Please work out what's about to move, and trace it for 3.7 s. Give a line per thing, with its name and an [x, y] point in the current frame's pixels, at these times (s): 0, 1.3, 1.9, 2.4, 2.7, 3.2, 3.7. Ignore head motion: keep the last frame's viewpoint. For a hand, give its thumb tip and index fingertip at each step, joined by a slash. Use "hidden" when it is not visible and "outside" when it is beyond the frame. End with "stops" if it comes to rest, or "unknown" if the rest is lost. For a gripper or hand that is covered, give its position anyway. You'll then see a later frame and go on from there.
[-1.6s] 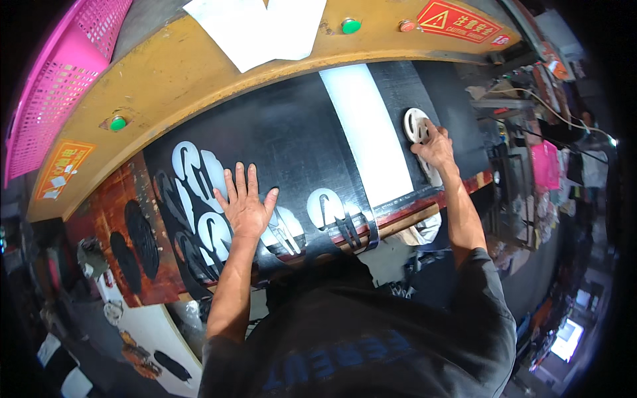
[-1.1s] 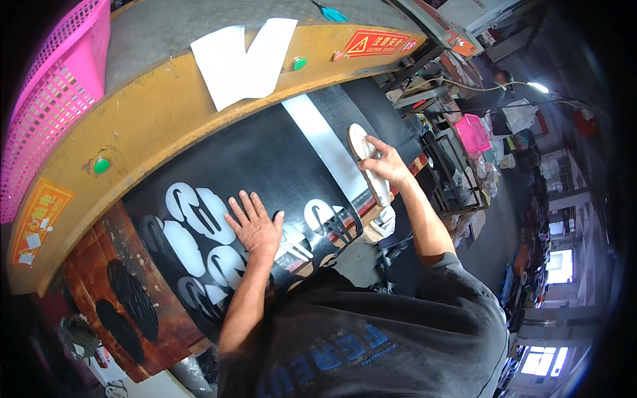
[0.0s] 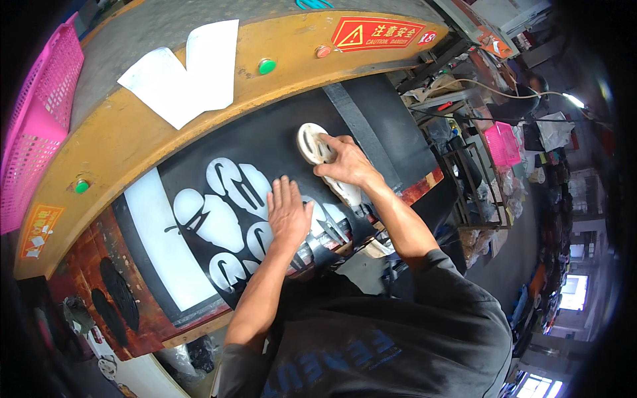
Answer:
cream shoe-pattern cutting die: [328, 162] [288, 146] [287, 141] [285, 136] [285, 133] [295, 177] [345, 142]
large black sheet with cutouts: [264, 184] [264, 183] [253, 169] [257, 168] [259, 176] [268, 192] [269, 198]
red wooden sliding press table with cutting board: [259, 204] [250, 204] [250, 176] [256, 178] [258, 186] [253, 204] [253, 204]
left hand: [308, 202]/[288, 182] [254, 238]/[251, 233] [224, 189]/[215, 186] [227, 193]/[219, 190] [245, 226]/[240, 223] [308, 227]/[303, 209] [317, 249]/[299, 227]
right hand: [320, 172]/[322, 138] [299, 165]/[306, 142] [284, 132]/[296, 104] [286, 158]/[292, 156] [306, 192]/[313, 188] [303, 199]/[290, 171] [350, 139]/[334, 128]

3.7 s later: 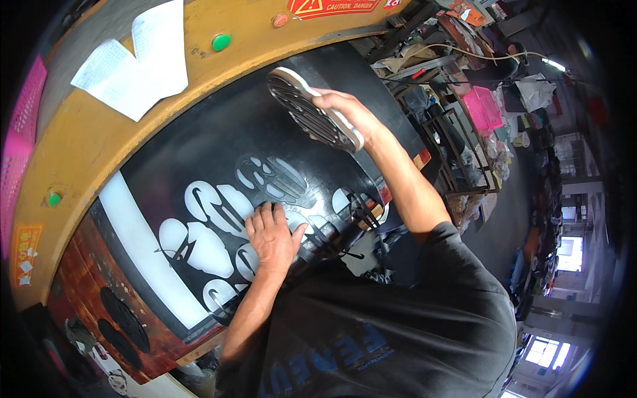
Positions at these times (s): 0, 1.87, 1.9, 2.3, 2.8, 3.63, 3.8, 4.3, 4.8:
cream shoe-pattern cutting die: [315, 109] [360, 140] [361, 141] [355, 135] [273, 149] [260, 141] [257, 139] [250, 135] [271, 171]
large black sheet with cutouts: [244, 179] [216, 181] [216, 181] [211, 181] [208, 177] [203, 203] [210, 195] [202, 204] [220, 225]
red wooden sliding press table with cutting board: [244, 194] [244, 194] [244, 194] [244, 194] [244, 194] [218, 194] [225, 188] [220, 195] [239, 196]
left hand: [302, 225]/[279, 205] [233, 245]/[233, 223] [234, 242]/[234, 220] [240, 226]/[238, 203] [238, 223]/[236, 199] [215, 221]/[208, 222] [211, 218]/[205, 219] [223, 228]/[217, 231] [298, 227]/[291, 216]
right hand: [317, 102]/[301, 96] [345, 164]/[358, 147] [347, 159]/[361, 138] [347, 144]/[352, 124] [274, 169]/[275, 142] [260, 158]/[259, 127] [273, 161]/[271, 147] [279, 172]/[282, 166] [273, 197]/[266, 165]

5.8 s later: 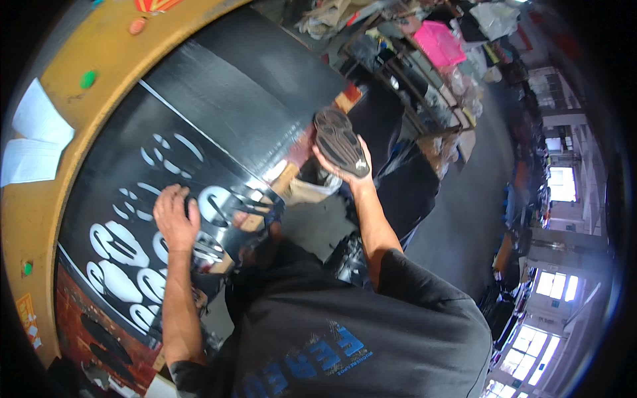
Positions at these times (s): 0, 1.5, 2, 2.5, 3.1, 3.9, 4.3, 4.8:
cream shoe-pattern cutting die: [339, 142] [242, 97] stops
large black sheet with cutouts: [154, 184] [146, 193] [140, 198] [134, 203] [149, 189] [122, 212] stops
black slotted shoe upper piece: [174, 154] [174, 154] [174, 154] [175, 162] [69, 147] [121, 194] [158, 188] [129, 206]
left hand: [191, 202]/[185, 189] [193, 208]/[185, 192] [210, 212]/[193, 193] [219, 196]/[199, 180] [36, 166]/[49, 159] [87, 207]/[101, 193] [139, 178]/[145, 173] [113, 210]/[120, 195]
right hand: [358, 135]/[331, 127] [305, 130]/[300, 116] [253, 168]/[252, 155] [222, 179]/[216, 183] [222, 165]/[226, 169] [144, 180]/[151, 177] [159, 150]/[162, 151] [135, 195]/[129, 177]

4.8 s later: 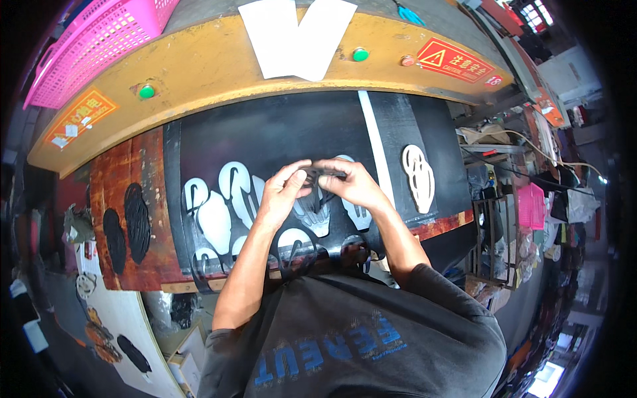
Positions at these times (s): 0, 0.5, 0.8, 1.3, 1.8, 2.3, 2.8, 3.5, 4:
black slotted shoe upper piece: [313, 217] [313, 217] [313, 217] [313, 217] [313, 217] [298, 194] [318, 113] [300, 201] [304, 199]
black slotted shoe upper piece: [317, 182] [268, 185] [156, 225] [128, 217] hidden hidden hidden hidden hidden
left hand: [296, 170]/[302, 163] [269, 219]/[271, 209] [186, 251]/[189, 252] [141, 251]/[134, 254] [283, 238]/[283, 236] [296, 224]/[306, 233] [304, 213]/[292, 225] [304, 190]/[311, 198] [300, 192]/[303, 199]
right hand: [324, 178]/[321, 159] [272, 154]/[259, 153] [166, 177]/[165, 180] [156, 192]/[163, 190] [348, 195]/[344, 186] [324, 233]/[313, 216] [330, 81]/[331, 92] [300, 265]/[295, 254] [323, 181]/[320, 170]

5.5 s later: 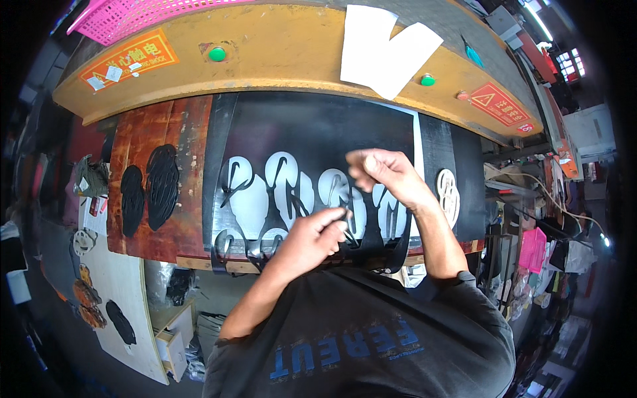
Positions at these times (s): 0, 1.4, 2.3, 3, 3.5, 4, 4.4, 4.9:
black slotted shoe upper piece: [353, 199] [199, 185] [175, 181] hidden hidden hidden hidden hidden
stack of black slotted shoe uppers: [162, 186] [162, 186] [171, 185] [189, 200] [193, 207] [179, 202] [180, 203] [174, 203]
left hand: [341, 222]/[346, 211] [204, 211]/[191, 191] [172, 213]/[157, 217] [193, 218]/[177, 215] [198, 225]/[184, 220] [181, 216]/[166, 210] [182, 213]/[167, 216] [178, 218]/[162, 212]
right hand: [363, 163]/[351, 161] [193, 173]/[191, 159] [171, 154]/[174, 134] [195, 184]/[186, 171] [200, 194]/[193, 187] [194, 196]/[178, 191] [197, 205]/[172, 189] [189, 192]/[176, 185]

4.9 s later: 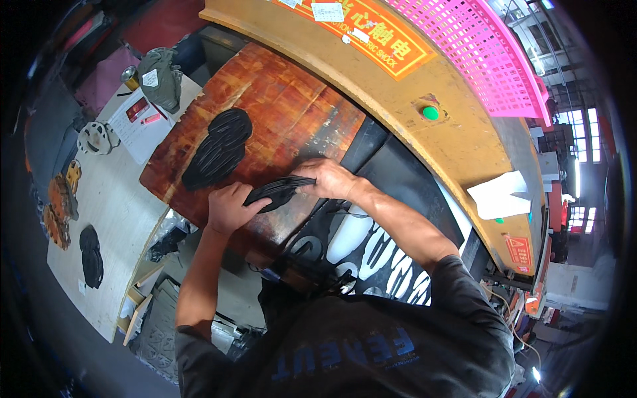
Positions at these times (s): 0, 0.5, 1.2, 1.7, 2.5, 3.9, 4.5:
cream shoe-pattern cutting die: [456, 293] [456, 293] [456, 293] [456, 293] [456, 293] [391, 212] [395, 217]
large black sheet with cutouts: [383, 229] [383, 229] [383, 229] [373, 231] [381, 238] [387, 244] [386, 248]
stack of black slotted shoe uppers: [279, 191] [280, 188] [292, 179] stops
left hand: [267, 206]/[252, 190] [266, 204]/[251, 187] [272, 225]/[255, 190] [274, 235]/[262, 203] [344, 258]/[356, 233] [350, 224]/[358, 205] [350, 224]/[359, 209]
right hand: [301, 191]/[290, 175] [307, 188]/[298, 168] [346, 183]/[346, 171] [424, 285]/[428, 281] [429, 294]/[438, 288] [374, 204]/[396, 185] [393, 210]/[409, 199]

